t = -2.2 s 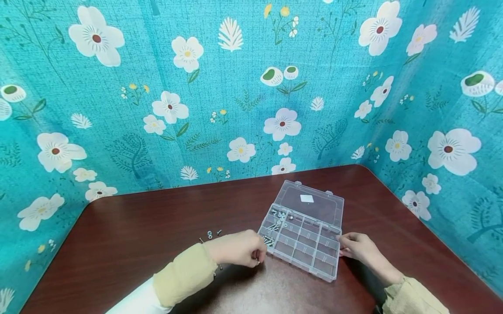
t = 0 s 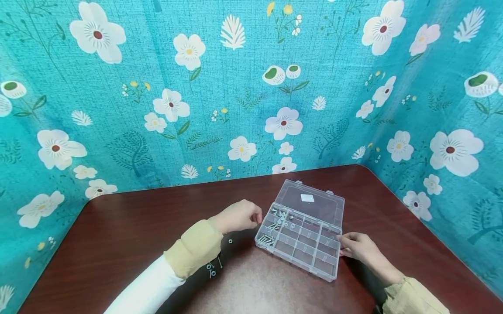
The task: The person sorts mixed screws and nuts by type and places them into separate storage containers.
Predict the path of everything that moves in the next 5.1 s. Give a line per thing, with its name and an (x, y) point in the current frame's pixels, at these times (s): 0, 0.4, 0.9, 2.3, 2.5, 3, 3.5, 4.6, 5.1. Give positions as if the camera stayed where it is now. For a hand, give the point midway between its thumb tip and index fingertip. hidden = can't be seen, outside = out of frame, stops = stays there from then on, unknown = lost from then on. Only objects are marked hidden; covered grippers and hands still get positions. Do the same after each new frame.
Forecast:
small silver hex nut: (230, 241) (232, 240) (235, 240) (278, 220) (283, 217) (293, 216) hidden hidden hidden
left hand: (262, 225) (247, 234) (237, 242) (281, 224) (287, 221) (297, 214) (290, 214) (245, 224) (225, 231)

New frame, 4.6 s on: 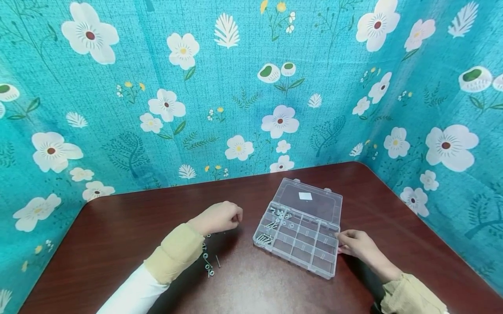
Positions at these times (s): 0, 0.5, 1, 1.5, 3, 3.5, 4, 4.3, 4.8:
small silver hex nut: hidden hidden (208, 231) (211, 232) (278, 217) (288, 214) (288, 213) hidden hidden
left hand: (243, 223) (223, 230) (213, 232) (214, 236) (281, 219) (292, 216) (291, 214) (284, 214) (266, 219)

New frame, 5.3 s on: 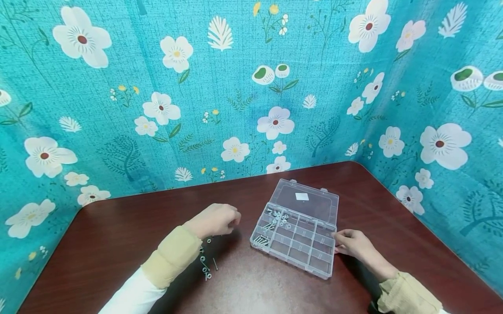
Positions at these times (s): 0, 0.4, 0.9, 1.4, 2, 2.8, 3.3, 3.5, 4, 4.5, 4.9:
small silver hex nut: (209, 241) (211, 240) (213, 239) (222, 241) (252, 227) (280, 216) (285, 209) hidden hidden hidden hidden
left hand: (237, 228) (221, 237) (216, 243) (225, 246) (255, 228) (284, 218) (290, 210) (287, 209) (278, 225) (255, 235) (241, 242)

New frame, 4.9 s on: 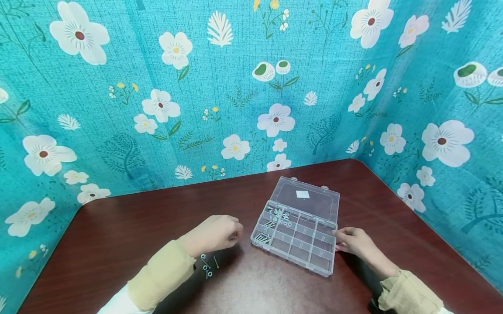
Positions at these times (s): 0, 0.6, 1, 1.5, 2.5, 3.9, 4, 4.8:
small silver hex nut: (203, 256) (205, 256) (207, 255) (215, 252) (282, 219) hidden hidden hidden
left hand: (241, 241) (217, 252) (208, 257) (217, 256) (285, 223) (236, 259) (230, 262) (214, 272)

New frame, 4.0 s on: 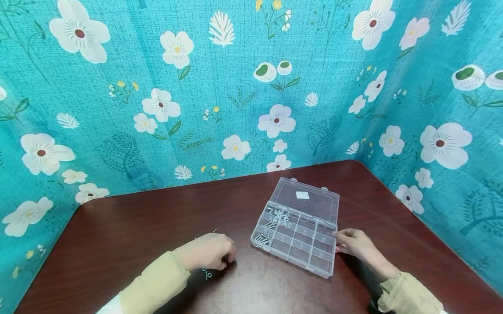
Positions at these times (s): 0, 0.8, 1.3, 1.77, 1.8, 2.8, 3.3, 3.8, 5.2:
small silver hex nut: (209, 275) (209, 275) (209, 275) (209, 275) (209, 275) hidden hidden (202, 276) (244, 242)
left hand: (230, 263) (215, 273) (229, 267) (229, 263) (229, 263) (205, 276) (205, 276) (204, 277) (248, 246)

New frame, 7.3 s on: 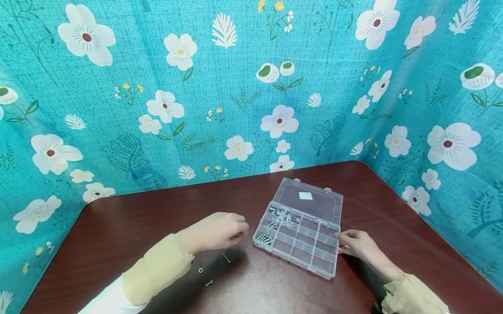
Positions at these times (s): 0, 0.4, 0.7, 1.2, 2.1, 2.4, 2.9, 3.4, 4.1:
small silver hex nut: (200, 270) (200, 270) (203, 271) (206, 271) (245, 249) (257, 240) (269, 234) (281, 220) hidden
left hand: (245, 238) (220, 259) (208, 268) (207, 273) (247, 253) (260, 243) (271, 235) (285, 221) (287, 207)

